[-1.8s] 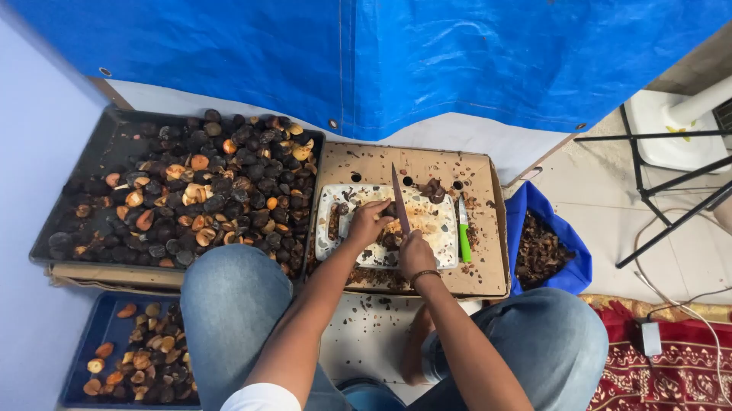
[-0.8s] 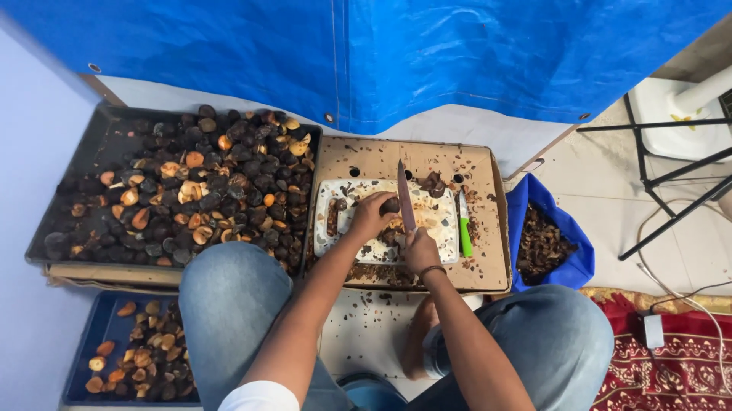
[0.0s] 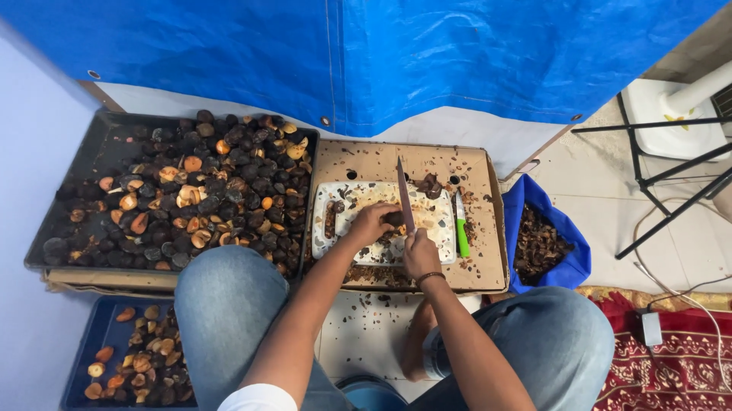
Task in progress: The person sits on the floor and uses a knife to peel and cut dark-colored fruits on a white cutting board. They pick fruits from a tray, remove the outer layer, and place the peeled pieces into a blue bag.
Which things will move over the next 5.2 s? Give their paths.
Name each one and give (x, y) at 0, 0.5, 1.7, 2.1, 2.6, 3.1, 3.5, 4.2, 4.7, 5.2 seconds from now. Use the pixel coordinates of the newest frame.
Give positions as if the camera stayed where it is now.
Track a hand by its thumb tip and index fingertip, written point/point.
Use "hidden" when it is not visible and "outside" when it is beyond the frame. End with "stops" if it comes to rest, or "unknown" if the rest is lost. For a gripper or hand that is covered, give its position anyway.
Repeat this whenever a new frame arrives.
large kitchen knife: (406, 204) (404, 206) (399, 204) (426, 193) (422, 188) (421, 190) (416, 183) (412, 202) stops
dark round fruit: (393, 218) (394, 218) (382, 206) (380, 211) (380, 213) (401, 220) (396, 222) (316, 151) (114, 232) (153, 339)
dark piece of peel: hidden hidden (438, 212) (438, 195) (432, 192) stops
left hand: (392, 226)/(399, 209) (395, 230)/(394, 210) (388, 216)/(385, 196) (383, 225)/(381, 204) (389, 223)/(382, 208) (398, 235)/(402, 206) (401, 234)/(405, 210) (320, 166)/(323, 147) (107, 230)/(94, 222) (163, 332)/(144, 335)
right hand: (411, 233)/(412, 243) (412, 238)/(413, 248) (405, 230)/(412, 237) (431, 219)/(437, 206) (414, 223)/(421, 219) (403, 223)/(411, 217) (404, 219)/(411, 218) (417, 232)/(428, 222) stops

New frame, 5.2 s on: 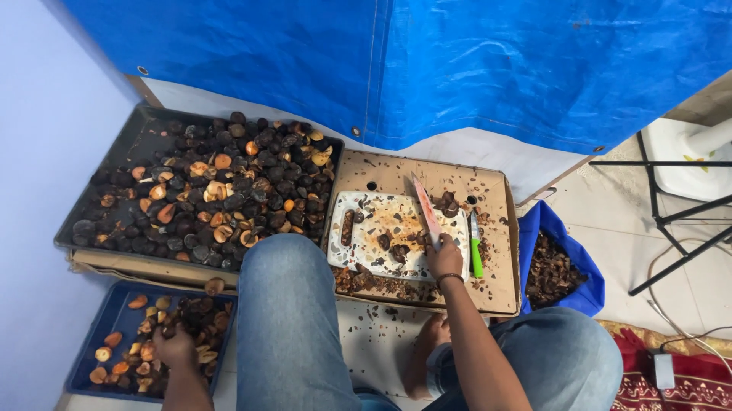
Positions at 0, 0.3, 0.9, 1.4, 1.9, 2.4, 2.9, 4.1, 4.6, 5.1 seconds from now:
dark round fruit: hidden hidden hidden hidden hidden hidden hidden hidden (282, 118) (368, 177)
left hand: (178, 325)/(159, 326) (199, 327)/(178, 318) (212, 333)/(197, 319) (197, 307)/(169, 308) (126, 214)/(123, 216) (250, 144)/(255, 142) (277, 134)/(274, 124) (268, 112)/(252, 104) (293, 127)/(289, 118) (367, 193)/(373, 170)
right hand: (430, 247)/(441, 237) (430, 248)/(440, 237) (431, 248)/(441, 236) (432, 248)/(441, 238) (430, 247)/(441, 238) (429, 244)/(441, 237) (426, 240)/(436, 235) (417, 241)/(426, 235) (417, 241)/(425, 236) (413, 242)/(419, 237)

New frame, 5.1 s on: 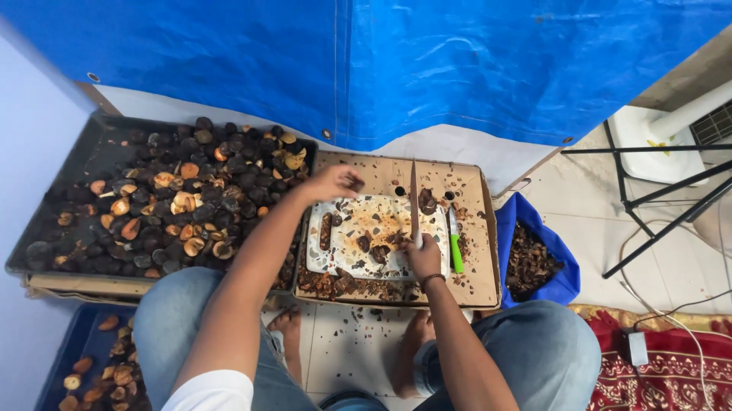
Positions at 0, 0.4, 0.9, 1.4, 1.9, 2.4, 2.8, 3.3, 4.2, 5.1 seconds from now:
large kitchen knife: (414, 209) (413, 208) (405, 222) (410, 238) (410, 238) (410, 238) (410, 238) (410, 238) (410, 238) (407, 217)
small green-handled knife: (454, 237) (454, 237) (454, 237) (457, 229) (458, 233) (426, 188) (423, 195) (420, 194) (462, 215) (457, 249)
dark round fruit: (353, 183) (381, 221) (380, 222) (380, 213) (383, 200) (390, 177) (387, 183) (393, 191) (378, 197) (355, 194)
left hand: (353, 198)/(358, 175) (382, 236)/(390, 217) (382, 235)/(387, 216) (383, 221)/(390, 205) (387, 212)/(394, 193) (394, 191)/(400, 167) (392, 198)/(397, 171) (400, 207)/(407, 181) (385, 213)/(388, 191) (361, 202)/(358, 186)
right hand: (402, 245)/(408, 240) (408, 245)/(410, 243) (411, 252)/(419, 242) (436, 245)/(445, 234) (460, 246)/(469, 234) (430, 186)/(427, 190) (424, 204)/(435, 191) (415, 208)/(431, 192) (462, 229)/(468, 220) (419, 245)/(425, 243)

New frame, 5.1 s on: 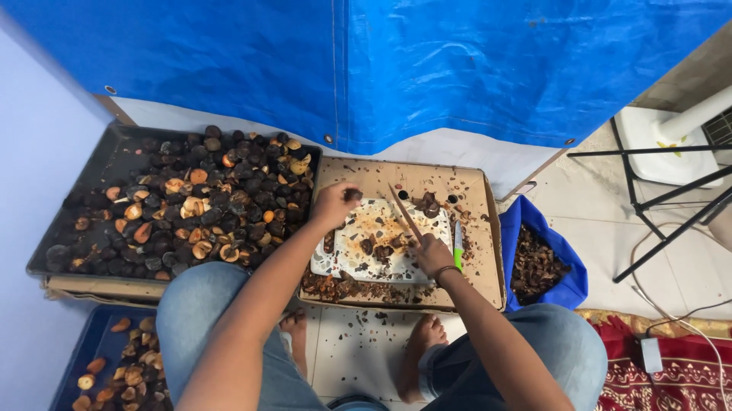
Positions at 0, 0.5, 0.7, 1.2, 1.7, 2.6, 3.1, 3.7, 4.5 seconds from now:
large kitchen knife: (408, 219) (392, 257) (425, 234) (401, 240) (419, 224) (400, 228) (398, 223) stops
dark round fruit: (352, 195) (326, 179) (332, 184) (362, 217) (380, 234) (387, 231) stops
clump of peel scraps: (381, 251) (391, 246) (431, 217) (448, 207) stops
left hand: (358, 203)/(356, 186) (336, 184)/(327, 168) (341, 191)/(333, 174) (370, 227)/(369, 209) (384, 244)/(386, 228) (389, 241)/(387, 228) (388, 237)/(387, 226) stops
right hand: (416, 246)/(422, 244) (413, 264)/(420, 266) (438, 248)/(445, 253) (421, 252)/(428, 257) (418, 248)/(426, 252) (399, 270)/(407, 240) (404, 255)/(403, 242) (402, 260)/(401, 239) (403, 252)/(401, 234)

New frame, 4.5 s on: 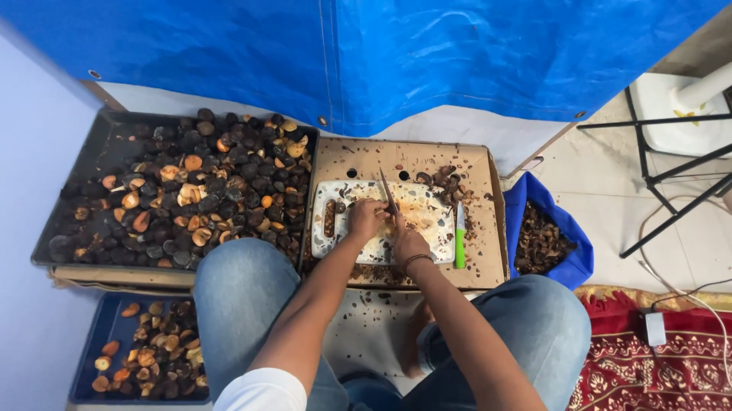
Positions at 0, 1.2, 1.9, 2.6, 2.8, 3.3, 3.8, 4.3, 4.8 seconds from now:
large kitchen knife: (390, 200) (391, 195) (449, 193) (436, 198) (432, 200) (425, 196) (420, 197) stops
dark round fruit: (385, 210) (386, 209) (390, 208) (118, 234) (104, 331) hidden hidden hidden hidden
left hand: (385, 216)/(384, 208) (387, 216)/(387, 206) (391, 218)/(396, 209) (126, 234)/(120, 222) (97, 324)/(86, 326) (158, 349)/(144, 343) (143, 261)/(125, 259) (230, 186)/(232, 176) (232, 190)/(228, 185)
right hand: (400, 234)/(399, 216) (396, 228)/(393, 215) (440, 223)/(450, 208) (424, 230)/(433, 217) (421, 233)/(428, 218) (415, 230)/(420, 213) (417, 233)/(429, 212) stops

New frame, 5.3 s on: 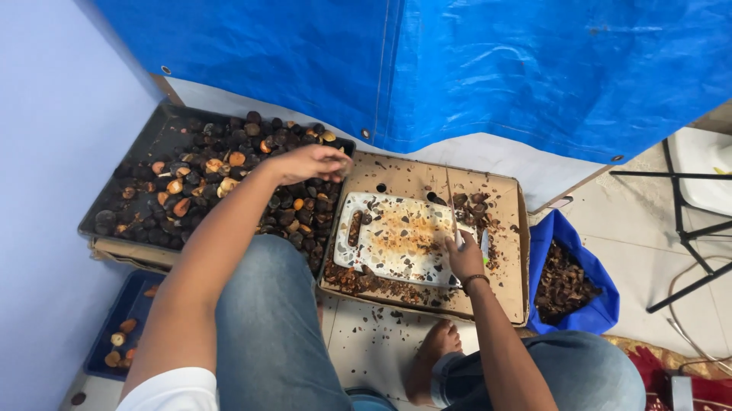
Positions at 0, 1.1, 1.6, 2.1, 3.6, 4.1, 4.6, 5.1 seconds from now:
large kitchen knife: (453, 212) (438, 218) (434, 217) stops
dark round fruit: (342, 166) (405, 229) (411, 228) (416, 231) stops
left hand: (338, 164)/(348, 159) (402, 242)/(411, 223) (409, 238)/(419, 223) (414, 238)/(418, 224) (415, 236)/(416, 222) (416, 235)/(414, 225) (418, 234)/(417, 219) (417, 237)/(420, 221)
right hand: (446, 238)/(456, 232) (438, 250)/(439, 249) (431, 249)/(432, 250) (431, 249)/(432, 251) (428, 247)/(433, 259) stops

